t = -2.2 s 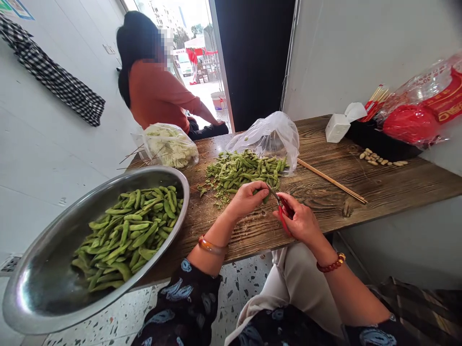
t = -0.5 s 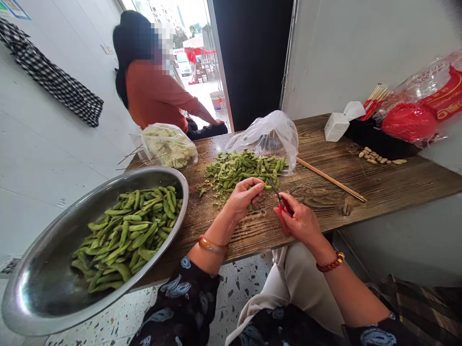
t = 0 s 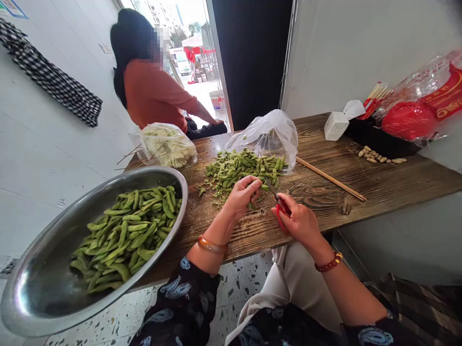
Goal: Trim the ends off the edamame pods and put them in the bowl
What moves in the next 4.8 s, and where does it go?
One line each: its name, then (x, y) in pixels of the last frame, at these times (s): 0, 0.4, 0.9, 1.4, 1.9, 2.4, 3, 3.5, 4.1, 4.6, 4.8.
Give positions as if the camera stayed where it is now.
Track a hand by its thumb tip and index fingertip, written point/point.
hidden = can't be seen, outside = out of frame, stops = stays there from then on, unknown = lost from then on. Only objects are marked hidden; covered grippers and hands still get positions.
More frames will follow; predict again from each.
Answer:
green edamame pod: (263, 186) (234, 180) hidden hidden hidden hidden hidden hidden hidden hidden hidden
green edamame pod: hidden hidden hidden (241, 184) (257, 189) (266, 192) (261, 186) (265, 188) (264, 187) hidden hidden
left hand: (262, 181)/(259, 185) (240, 172)/(235, 177) (244, 186)/(243, 183) (248, 185)/(248, 187) (266, 191)/(264, 192) (272, 196)/(270, 196) (262, 184)/(260, 185) (267, 187)/(264, 189) (266, 186)/(262, 188) (253, 183)/(252, 183) (256, 194)/(259, 191)

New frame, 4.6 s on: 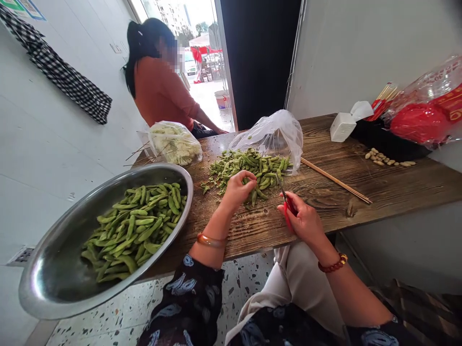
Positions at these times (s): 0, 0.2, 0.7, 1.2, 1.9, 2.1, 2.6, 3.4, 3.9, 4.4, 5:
green edamame pod: hidden hidden (257, 184) (268, 189) (270, 192) (270, 191) (263, 181) (270, 186) (251, 185) hidden hidden
left hand: (258, 181)/(256, 182) (260, 193)/(263, 190) (261, 187)/(263, 187) (273, 192)/(271, 195) (273, 195)/(271, 198) (273, 195)/(270, 197) (263, 179)/(259, 180) (270, 184)/(265, 185) (259, 175)/(253, 180) (242, 164)/(235, 167) (185, 184)/(185, 182)

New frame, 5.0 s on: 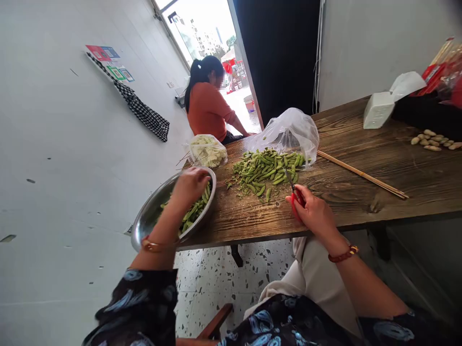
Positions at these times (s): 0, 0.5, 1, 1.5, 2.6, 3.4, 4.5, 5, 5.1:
left hand: (208, 179)/(209, 178) (250, 190)/(254, 188) (258, 177)/(259, 175) (257, 186)/(262, 183) (267, 183)/(273, 183) (270, 186)/(269, 182) (271, 186)/(272, 182) stops

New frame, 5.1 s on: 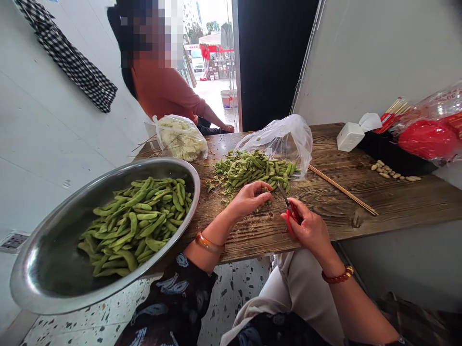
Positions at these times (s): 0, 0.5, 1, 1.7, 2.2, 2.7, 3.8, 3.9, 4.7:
green edamame pod: (268, 191) (271, 204) (275, 203) (271, 200) (268, 190) (269, 190) hidden hidden hidden
green edamame pod: hidden hidden hidden hidden hidden hidden (260, 185) (264, 186) (274, 199)
left hand: (275, 195)/(274, 192) (279, 200)/(277, 200) (283, 206)/(280, 206) (279, 200)/(275, 202) (269, 187)/(266, 187) (269, 189)/(266, 187) (262, 182)/(263, 188) (267, 186)/(269, 188) (282, 203)/(282, 206)

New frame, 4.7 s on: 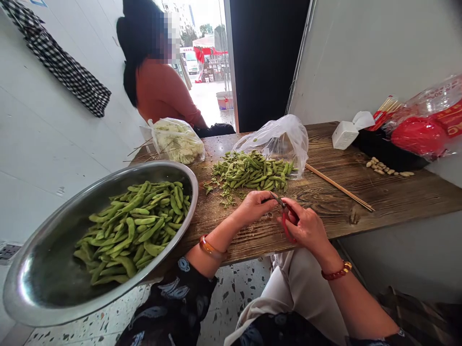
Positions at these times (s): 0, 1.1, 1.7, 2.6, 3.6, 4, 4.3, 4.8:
green edamame pod: hidden hidden (259, 192) (267, 197) (268, 192) stops
left hand: (280, 202)/(281, 206) (258, 193)/(259, 194) (265, 193)/(262, 192) (276, 202)/(276, 202) (273, 192)/(269, 195) (271, 190)/(269, 192) (272, 191)/(270, 194) (273, 193)/(271, 196)

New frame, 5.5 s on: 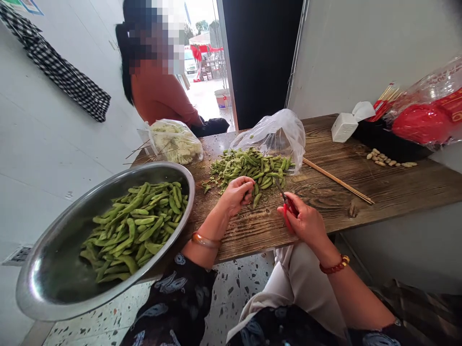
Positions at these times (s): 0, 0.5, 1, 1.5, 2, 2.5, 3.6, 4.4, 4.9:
green edamame pod: (256, 200) (257, 196) (262, 188) (268, 195) (263, 192) (262, 184) (246, 183) hidden hidden
left hand: (257, 183)/(254, 186) (260, 200)/(257, 199) (269, 190)/(265, 187) (278, 199)/(275, 198) (271, 193)/(268, 192) (262, 183)/(258, 184) (250, 175)/(246, 181) (254, 192)/(254, 191) (258, 183)/(256, 184)

